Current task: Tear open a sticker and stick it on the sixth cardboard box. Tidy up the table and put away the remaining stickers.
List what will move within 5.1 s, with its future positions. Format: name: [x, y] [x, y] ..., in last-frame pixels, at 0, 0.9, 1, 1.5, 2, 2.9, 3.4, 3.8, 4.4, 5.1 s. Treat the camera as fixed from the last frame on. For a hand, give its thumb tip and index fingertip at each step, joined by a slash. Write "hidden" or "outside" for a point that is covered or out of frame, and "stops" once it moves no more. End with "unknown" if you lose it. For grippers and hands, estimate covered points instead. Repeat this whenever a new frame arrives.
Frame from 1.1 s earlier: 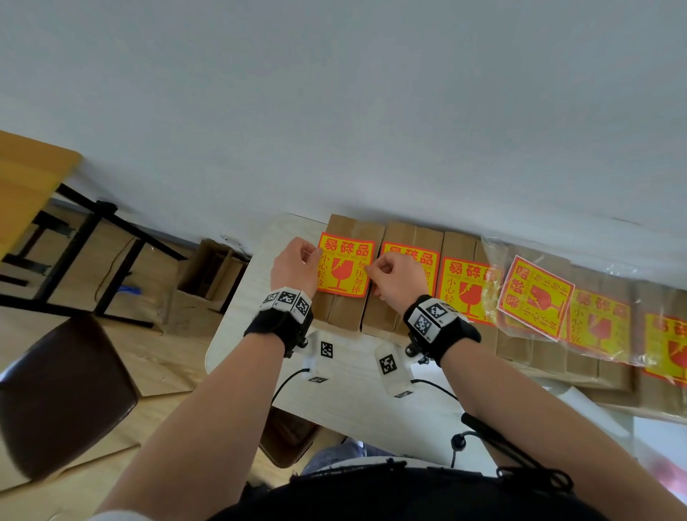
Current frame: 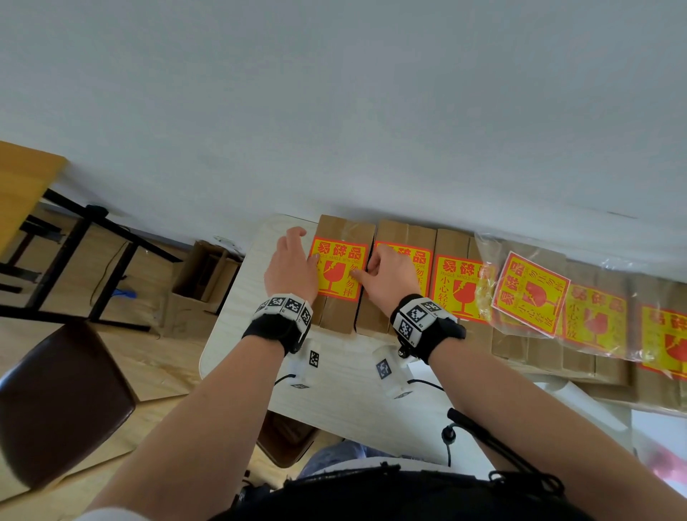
yellow and red fragile sticker: [337, 269] [335, 270] [333, 271] [339, 251] stops
clear plastic bag of fragile stickers: [531, 292] [531, 292] [531, 292] [531, 292] [531, 292] [531, 292] [531, 292] [622, 333] [576, 308] [315, 247]
left hand: [314, 253]/[303, 233] [325, 267]/[299, 252] [322, 269]/[296, 272] [337, 278]/[301, 274] [364, 305]/[297, 283] [470, 408]/[515, 370] [520, 389]/[508, 361] [541, 360]/[544, 337] [571, 358]/[532, 306] [297, 255]/[293, 255]
right hand: [355, 268]/[370, 269] [348, 290]/[372, 245] [350, 288]/[374, 245] [381, 328]/[386, 275] [422, 339]/[418, 277] [513, 406]/[549, 360] [527, 389]/[534, 337] [589, 376]/[598, 337] [676, 336]/[671, 324] [394, 229]/[379, 218]

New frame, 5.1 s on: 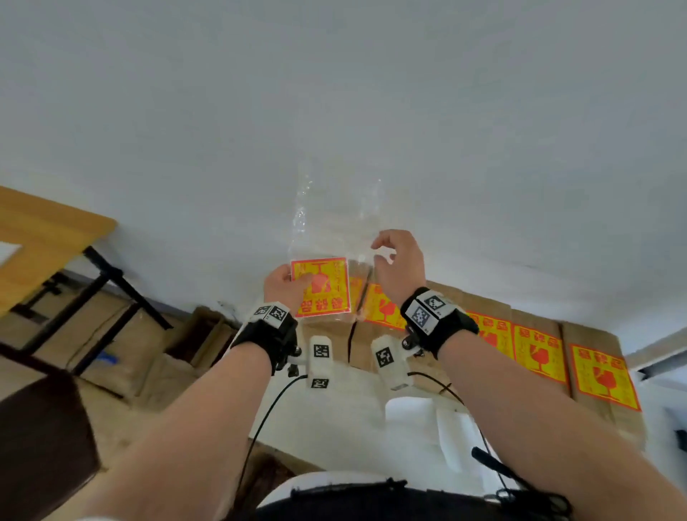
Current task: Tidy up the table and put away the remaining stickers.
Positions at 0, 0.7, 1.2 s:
clear plastic bag of fragile stickers: [322, 281] [280, 327] [287, 327]
left hand: [312, 279]/[311, 275] [279, 319]/[265, 318] [286, 314]/[269, 298]
right hand: [382, 258]/[372, 249] [335, 311]/[336, 293] [350, 306]/[351, 287]

